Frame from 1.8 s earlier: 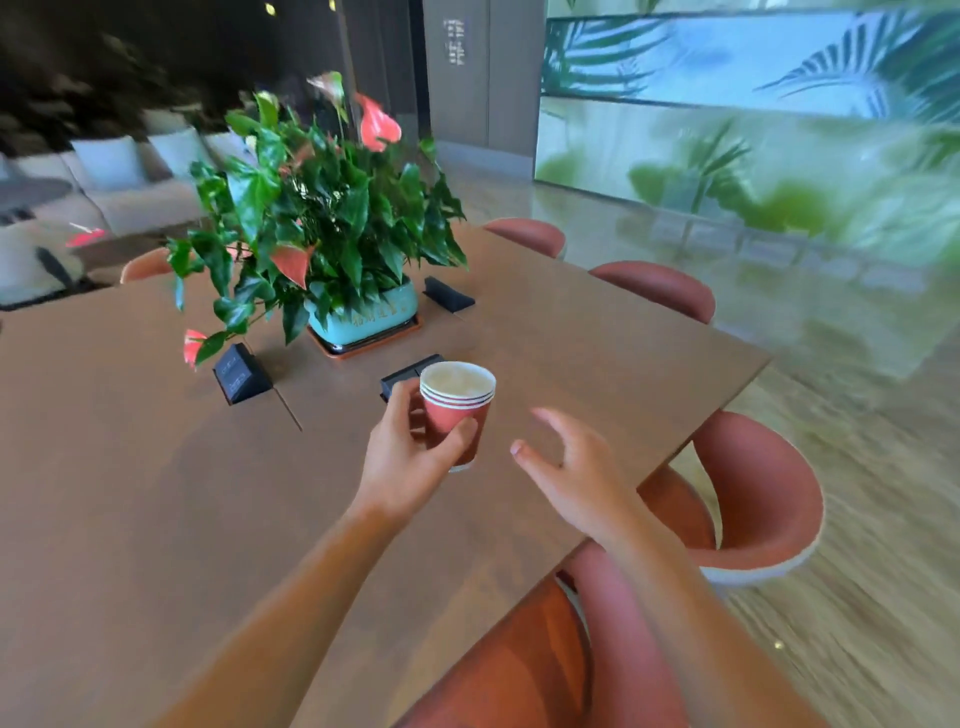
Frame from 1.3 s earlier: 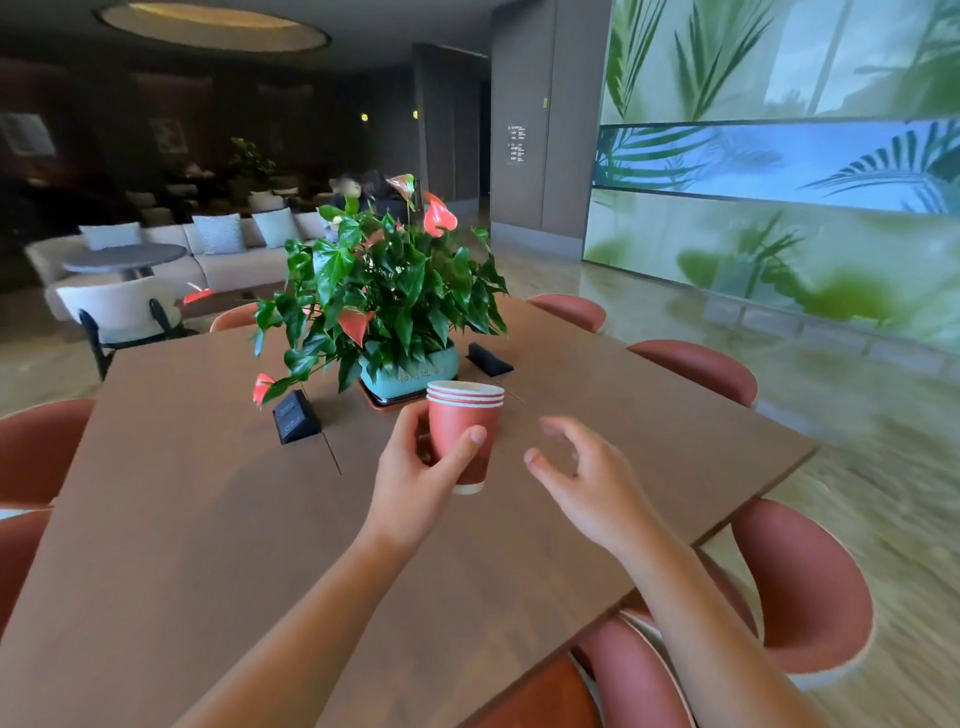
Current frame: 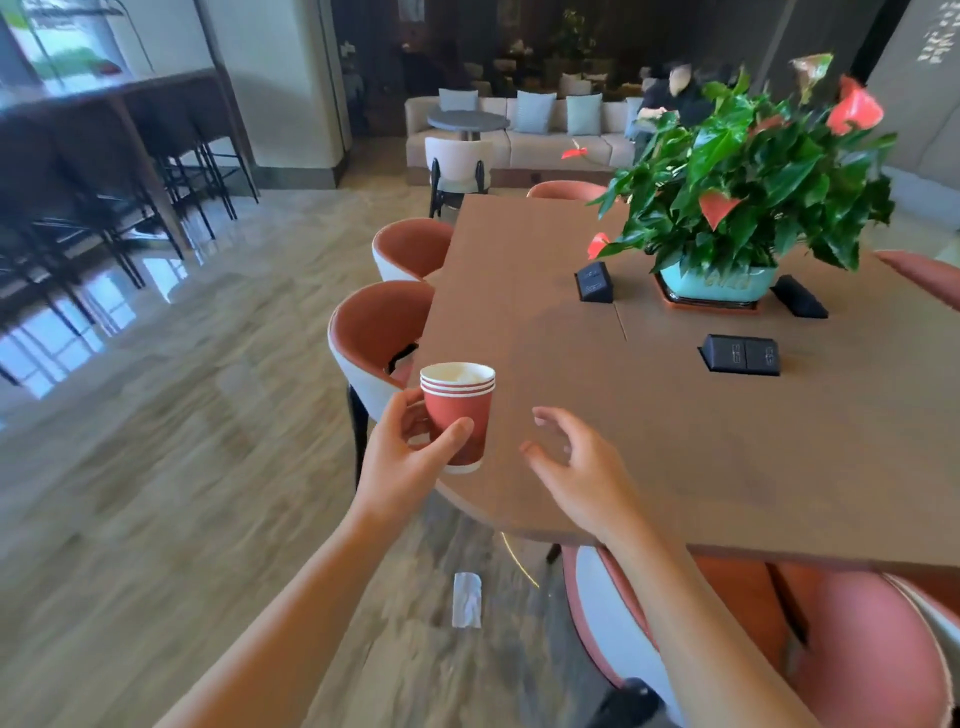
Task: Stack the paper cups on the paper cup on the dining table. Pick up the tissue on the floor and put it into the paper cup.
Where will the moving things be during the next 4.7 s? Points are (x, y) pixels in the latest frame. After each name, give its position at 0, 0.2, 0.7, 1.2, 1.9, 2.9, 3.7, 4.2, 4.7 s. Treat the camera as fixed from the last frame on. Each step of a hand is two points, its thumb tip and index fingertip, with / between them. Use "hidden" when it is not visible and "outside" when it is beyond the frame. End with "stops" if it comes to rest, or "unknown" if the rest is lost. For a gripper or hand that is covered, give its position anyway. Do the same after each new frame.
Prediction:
stack of red paper cups: (458, 413) (409, 429) (392, 433) (351, 448) (361, 590) (407, 573) (410, 611) (412, 571) (427, 572)
white tissue: (466, 599) (466, 599) (466, 599) (466, 599) (466, 599) (466, 599) (457, 615) (448, 568) (455, 554)
left hand: (473, 423)/(444, 394) (417, 442)/(394, 413) (401, 443)/(377, 418) (358, 459)/(341, 435) (363, 605)/(353, 582) (407, 583)/(399, 564) (412, 625)/(408, 602) (415, 586)/(409, 564) (428, 588)/(424, 562)
right hand: (525, 440)/(531, 407) (472, 461)/(481, 428) (458, 445)/(465, 418) (415, 453)/(426, 433) (402, 600)/(415, 589) (446, 576)/(455, 564) (460, 636)/(457, 628) (454, 570)/(453, 575) (458, 556)/(459, 562)

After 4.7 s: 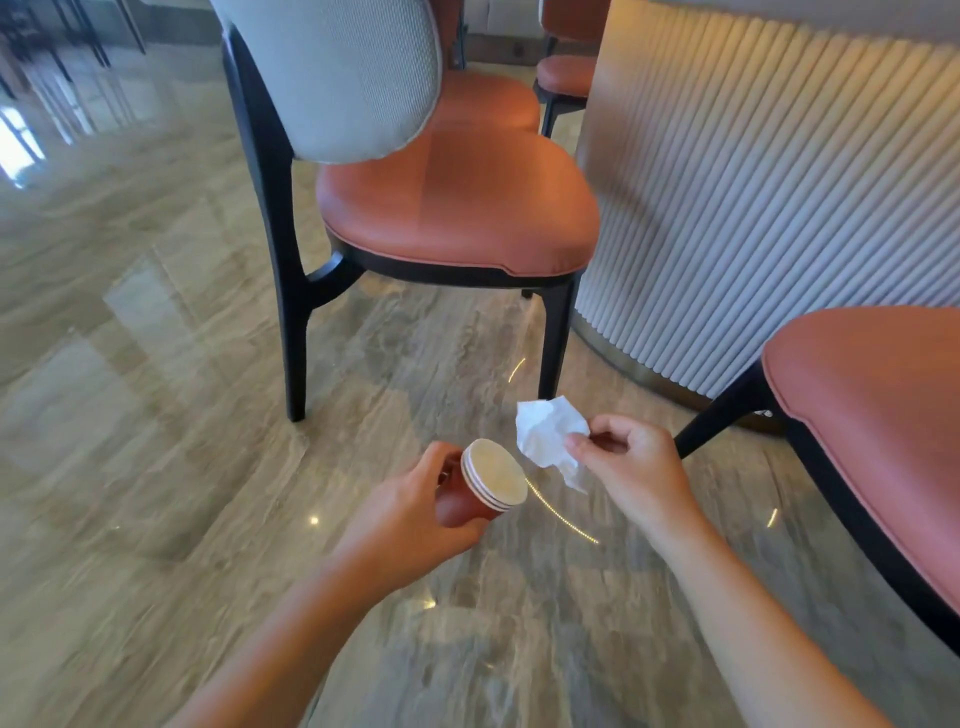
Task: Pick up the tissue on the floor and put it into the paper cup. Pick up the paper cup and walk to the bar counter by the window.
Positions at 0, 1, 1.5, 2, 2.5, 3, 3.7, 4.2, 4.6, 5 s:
stack of red paper cups: (480, 485) (490, 492) (495, 497) (473, 478) (405, 351) hidden hidden hidden hidden hidden
white tissue: (550, 435) (501, 448) (506, 461) (476, 438) (391, 299) hidden hidden hidden hidden hidden
left hand: (489, 524)/(468, 460) (499, 524)/(478, 461) (508, 528)/(488, 471) (482, 503)/(455, 450) (422, 392)/(375, 325) unknown
right hand: (568, 436)/(571, 448) (532, 464)/(521, 457) (516, 511)/(495, 494) (541, 456)/(530, 438) (508, 394)/(522, 354) unknown

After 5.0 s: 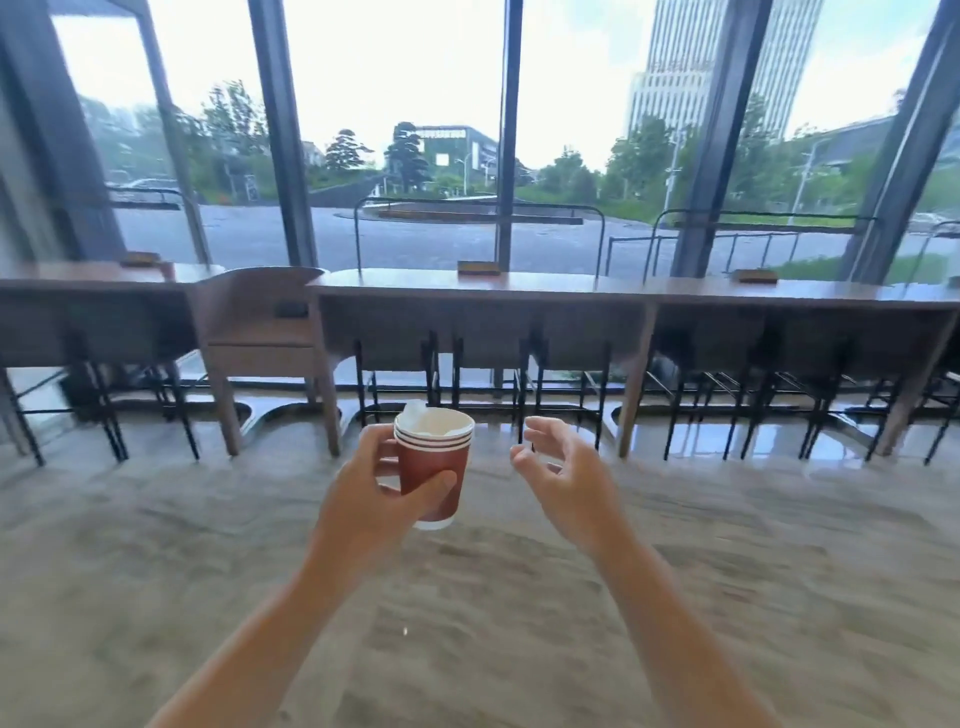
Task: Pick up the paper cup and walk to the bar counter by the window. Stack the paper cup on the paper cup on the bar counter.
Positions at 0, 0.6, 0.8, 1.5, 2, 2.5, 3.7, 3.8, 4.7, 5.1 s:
stack of red paper cups: (434, 462) (117, 499) outside hidden hidden outside (141, 299) (139, 294) (105, 250) (122, 247)
white tissue: (425, 419) (79, 464) outside hidden hidden outside (132, 285) (131, 282) (99, 241) (117, 239)
left hand: (454, 484)/(416, 442) (159, 505)/(75, 494) outside unknown
right hand: (513, 449)/(526, 419) (209, 449)/(206, 424) (47, 536)/(34, 500) unknown

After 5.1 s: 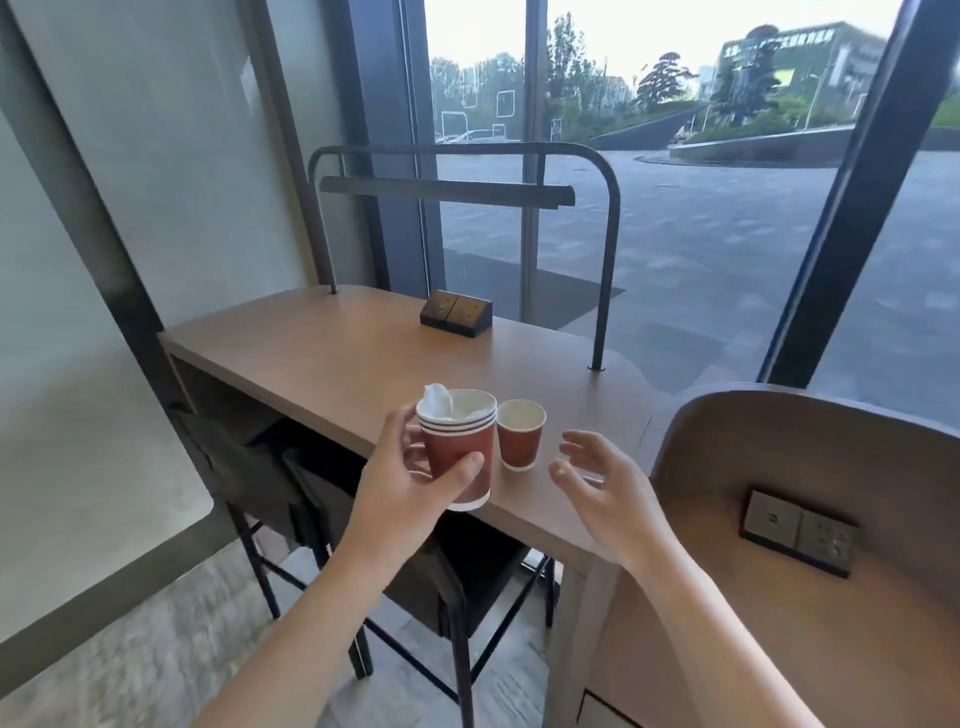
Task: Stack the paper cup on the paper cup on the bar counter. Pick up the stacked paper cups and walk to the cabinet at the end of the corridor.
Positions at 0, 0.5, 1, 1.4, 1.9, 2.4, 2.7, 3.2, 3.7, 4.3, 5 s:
stack of red paper cups: (458, 443) (507, 366) (521, 407) (521, 418) (504, 391) (271, 424) outside hidden hidden outside outside
white tissue: (446, 402) (502, 346) (520, 393) (520, 406) (501, 376) (256, 406) outside hidden hidden outside outside
single red paper cup: (519, 434) (519, 434) (519, 434) (519, 434) (502, 413) (283, 448) outside hidden outside outside outside
left hand: (476, 462)/(438, 408) (520, 386)/(495, 340) (526, 433)/(515, 386) (531, 443)/(514, 398) (514, 420)/(495, 385) (299, 441)/(261, 420) outside unknown
right hand: (552, 463)/(558, 434) (563, 398)/(577, 381) (569, 419)/(586, 406) (571, 434)/(589, 419) (560, 417)/(580, 402) (345, 417)/(346, 397) outside unknown

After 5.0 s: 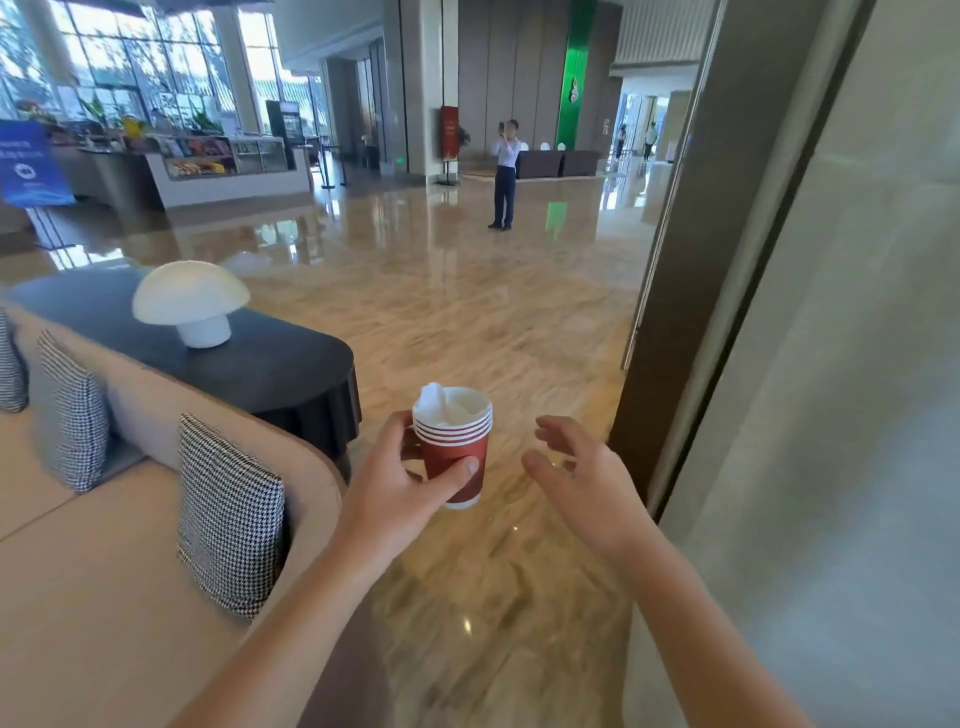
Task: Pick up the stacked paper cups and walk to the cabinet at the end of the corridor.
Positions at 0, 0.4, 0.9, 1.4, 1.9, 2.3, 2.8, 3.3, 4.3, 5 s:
stack of red paper cups: (453, 432) (451, 296) (424, 235) (438, 209) (443, 191) (473, 180) (509, 178) (522, 172) (573, 161) (603, 161)
white tissue: (441, 404) (444, 281) (419, 226) (434, 202) (440, 184) (472, 175) (509, 173) (522, 168) (573, 158) (603, 158)
single red paper cup: (454, 468) (453, 317) (425, 250) (438, 220) (443, 199) (471, 187) (507, 183) (521, 176) (572, 165) (601, 164)
left hand: (477, 463)/(438, 419) (467, 308)/(442, 293) (432, 243)/(417, 230) (444, 216)/(434, 206) (448, 194)/(440, 189) (475, 183)/(471, 180) (510, 181)/(508, 177) (524, 173)/(521, 172) (575, 163)/(572, 161) (603, 162)/(602, 162)
right hand: (522, 450)/(535, 417) (491, 305)/(496, 293) (451, 240)/(454, 234) (459, 215)/(463, 213) (461, 198)/(464, 195) (488, 189)/(494, 188) (521, 185)/(527, 184) (533, 178)/(538, 176) (583, 166)/(587, 165) (610, 165)/(613, 165)

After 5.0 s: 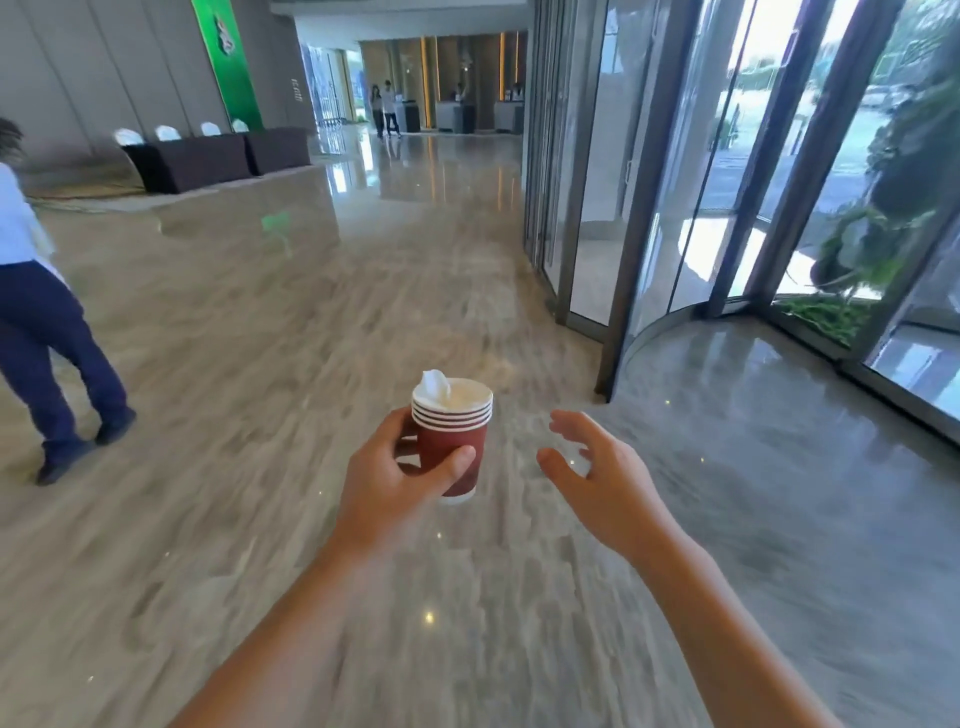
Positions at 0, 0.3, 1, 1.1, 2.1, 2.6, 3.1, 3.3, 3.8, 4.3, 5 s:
stack of red paper cups: (451, 423) (410, 261) (438, 176) (442, 175) (446, 137) (445, 130) (449, 122) (459, 121) (467, 117) (478, 114) (489, 111)
white tissue: (441, 389) (401, 240) (434, 165) (438, 166) (444, 131) (443, 126) (448, 119) (458, 118) (466, 114) (477, 111) (488, 109)
single red paper cup: (451, 459) (412, 282) (438, 186) (442, 185) (446, 142) (445, 135) (449, 126) (458, 125) (467, 120) (478, 116) (489, 114)
left hand: (470, 454)/(443, 417) (420, 271)/(404, 264) (442, 179)/(436, 177) (446, 179)/(439, 177) (449, 140)/(444, 138) (448, 132)/(443, 132) (451, 124)/(447, 123) (460, 123)/(456, 121) (468, 118)/(465, 118) (479, 115)/(477, 114) (490, 112)/(488, 112)
right hand: (539, 450)/(549, 414) (466, 276)/(473, 259) (466, 190)/(472, 184) (468, 189)/(475, 184) (462, 143)/(467, 144) (458, 137)/(460, 136) (461, 130)/(463, 129) (469, 128)/(472, 127) (477, 122)/(479, 122) (486, 118)/(488, 117) (496, 115)/(498, 114)

